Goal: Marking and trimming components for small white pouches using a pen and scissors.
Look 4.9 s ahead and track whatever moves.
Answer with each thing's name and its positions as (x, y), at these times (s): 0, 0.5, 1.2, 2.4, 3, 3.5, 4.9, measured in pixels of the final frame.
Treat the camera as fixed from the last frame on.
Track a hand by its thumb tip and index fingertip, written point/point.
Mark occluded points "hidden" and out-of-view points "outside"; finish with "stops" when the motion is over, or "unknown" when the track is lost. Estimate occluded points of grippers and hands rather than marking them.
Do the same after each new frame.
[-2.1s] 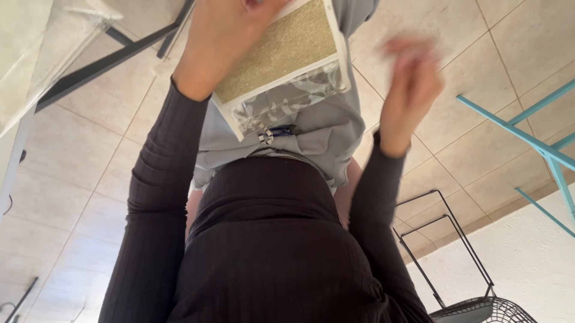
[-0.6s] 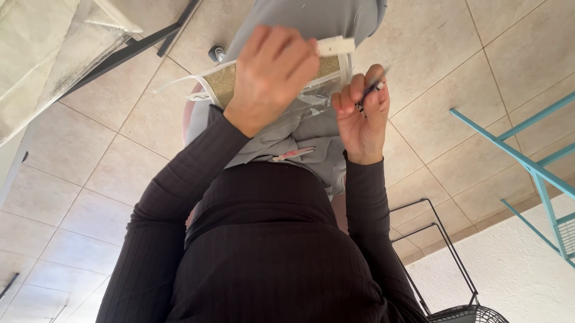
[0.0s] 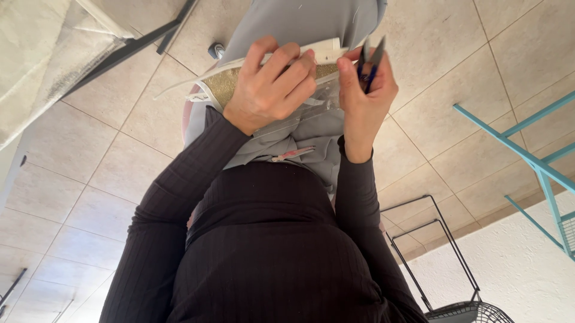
white and gold pouch with clear panel: (274, 83) (275, 87) (285, 85) (275, 86) (267, 83) (293, 91) (297, 79)
blue-handled thread snips: (368, 68) (362, 68) (359, 66) (350, 72) (345, 72) (363, 74) (294, 145)
left hand: (302, 62)/(302, 69) (308, 76)/(317, 59) (298, 51)/(297, 47) (316, 63)/(318, 54) (317, 63)/(321, 50) (282, 78)/(269, 49) (249, 52)/(258, 47)
right hand: (344, 58)/(351, 64) (339, 61)/(347, 85) (340, 57)/(334, 80) (336, 68)/(322, 77) (331, 62)/(320, 68) (348, 70)/(338, 80) (295, 157)/(287, 144)

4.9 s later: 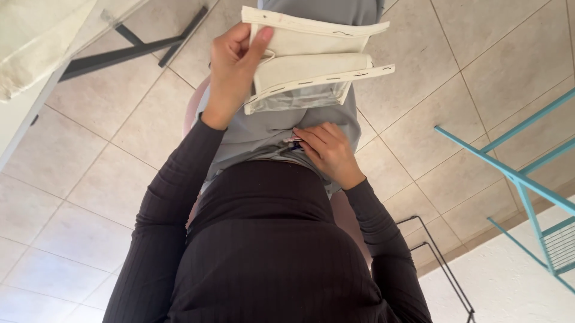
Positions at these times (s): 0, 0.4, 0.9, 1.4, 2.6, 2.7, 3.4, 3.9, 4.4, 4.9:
white and gold pouch with clear panel: (310, 63) (311, 58) (301, 52) (296, 42) (296, 41) (295, 41) (296, 43) (292, 42) stops
pink and silver tweezers: (295, 139) (352, 129) (323, 23) (314, 23) (320, 5) (313, 6) outside (316, 7) stops
left hand: (268, 32)/(276, 31) (275, 28)/(280, 23) (279, 22)/(284, 13) (267, 15)/(275, 4) (270, 15)/(274, 9) (270, 15)/(274, 9) (271, 17)/(273, 9) (270, 13)/(274, 9) stops
right hand: (301, 145)/(294, 130) (323, 126)/(320, 122) (312, 28)/(318, 15) (293, 25)/(298, 14) (300, 8)/outside (295, 11)/(295, 1) outside (298, 8)/(299, 0) (294, 8)/(294, 2) (294, 8)/(292, 4)

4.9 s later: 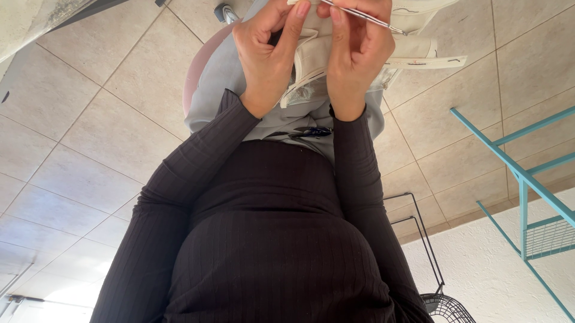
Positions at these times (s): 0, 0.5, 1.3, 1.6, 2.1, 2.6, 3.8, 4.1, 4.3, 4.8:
white and gold pouch with clear panel: (323, 47) (325, 48) (324, 46) (324, 48) (325, 47) (334, 46) (340, 44) (342, 43) stops
pink and silver tweezers: (363, 16) (361, 17) (364, 16) (368, 17) (375, 16) (395, 16) (399, 22) (406, 26) (386, 34) (411, 27)
left hand: (303, 6)/outside (303, 8)/outside (304, 6)/outside (304, 6)/outside (303, 6)/(310, 2) (305, 5)/(311, 3) (325, 7)/outside (318, 4)/outside (317, 2)/outside (319, 2)/(322, 3)
right hand: (334, 7)/(333, 2) (337, 11)/(339, 3) (336, 8)/(337, 2) (339, 9)/(341, 0) (342, 8)/(345, 2) (360, 7)/outside (375, 18)/(381, 10) (387, 24)/(393, 17) (365, 24)/(375, 16) (386, 17)/(393, 11)

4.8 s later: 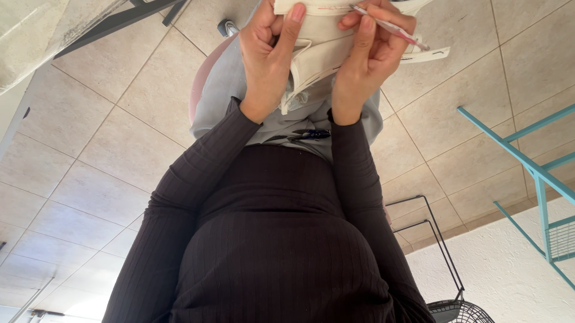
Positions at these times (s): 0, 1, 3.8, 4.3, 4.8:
white and gold pouch with clear panel: (329, 47) (327, 46) hidden (331, 45) (343, 51)
pink and silver tweezers: (390, 26) (380, 25) (365, 50) (401, 24) (417, 15)
right hand: (365, 18)/(371, 12) (359, 19)/(363, 11) (349, 20)/(353, 22) (377, 18)/(385, 12) (396, 16)/(400, 6)

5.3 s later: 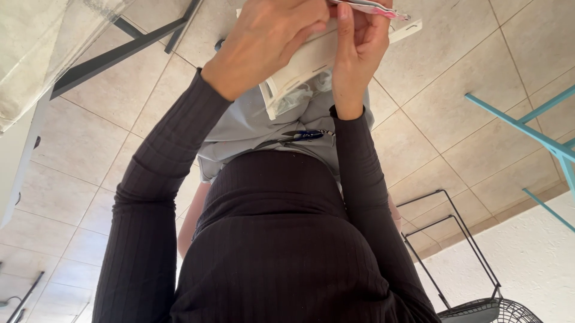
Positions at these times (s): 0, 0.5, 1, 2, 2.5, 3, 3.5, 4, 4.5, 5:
white and gold pouch with clear panel: (316, 56) (318, 55) (317, 57) (317, 59) (308, 59) (310, 58) (307, 59) (301, 63) (294, 65) (309, 65)
pink and silver tweezers: (367, 7) (366, 11) (365, 11) (369, 14) (359, 13) (365, 12) (359, 17) (352, 24) (360, 22) (398, 14)
left hand: (317, 28)/(311, 26) (285, 23)/(293, 7) (297, 23)/(306, 5) (294, 39)/(309, 32) (256, 61)/(272, 49) (141, 45)/(147, 53) outside outside outside (274, 51)/(245, 34)
right hand: (344, 9)/outside (345, 11)/outside (343, 13)/(347, 3) (342, 13)/(343, 7) (340, 13)/(341, 4) (346, 16)/(349, 2) (341, 22)/(344, 6) (334, 22)/(334, 10) (358, 26)/(358, 11) (395, 14)/(392, 11)

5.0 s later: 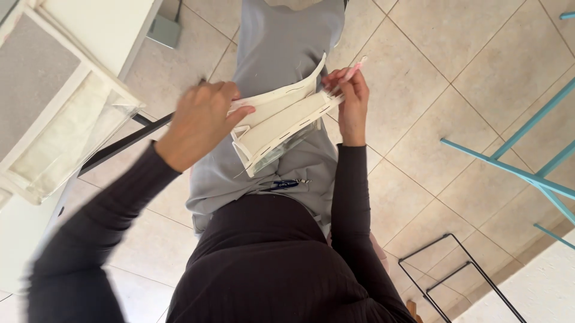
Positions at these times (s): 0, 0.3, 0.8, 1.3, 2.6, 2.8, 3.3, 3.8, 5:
white and gold pouch with clear panel: (283, 120) (276, 118) (274, 121) (276, 121) (289, 119) (287, 119) (276, 119) (278, 114) (275, 112)
pink and silver tweezers: (349, 75) (340, 92) (363, 118) (297, 139) (382, 97) (360, 116) (298, 109) (280, 114) (281, 113)
left hand: (251, 113)/(228, 104) (253, 109)/(245, 102) (247, 109)/(243, 104) (273, 86)/(268, 85) (282, 85)/(283, 85) (284, 95)/(276, 92) (209, 104)/(210, 103) (243, 115)/(247, 109) (243, 115)/(247, 109)
right hand: (346, 76)/(343, 74) (327, 80)/(325, 74) (353, 88)/(349, 88) (284, 115)/(279, 119) (375, 83)/(363, 82) (364, 101)/(345, 95) (284, 104)/(286, 93) (268, 114)/(271, 108) (268, 110)/(272, 110)

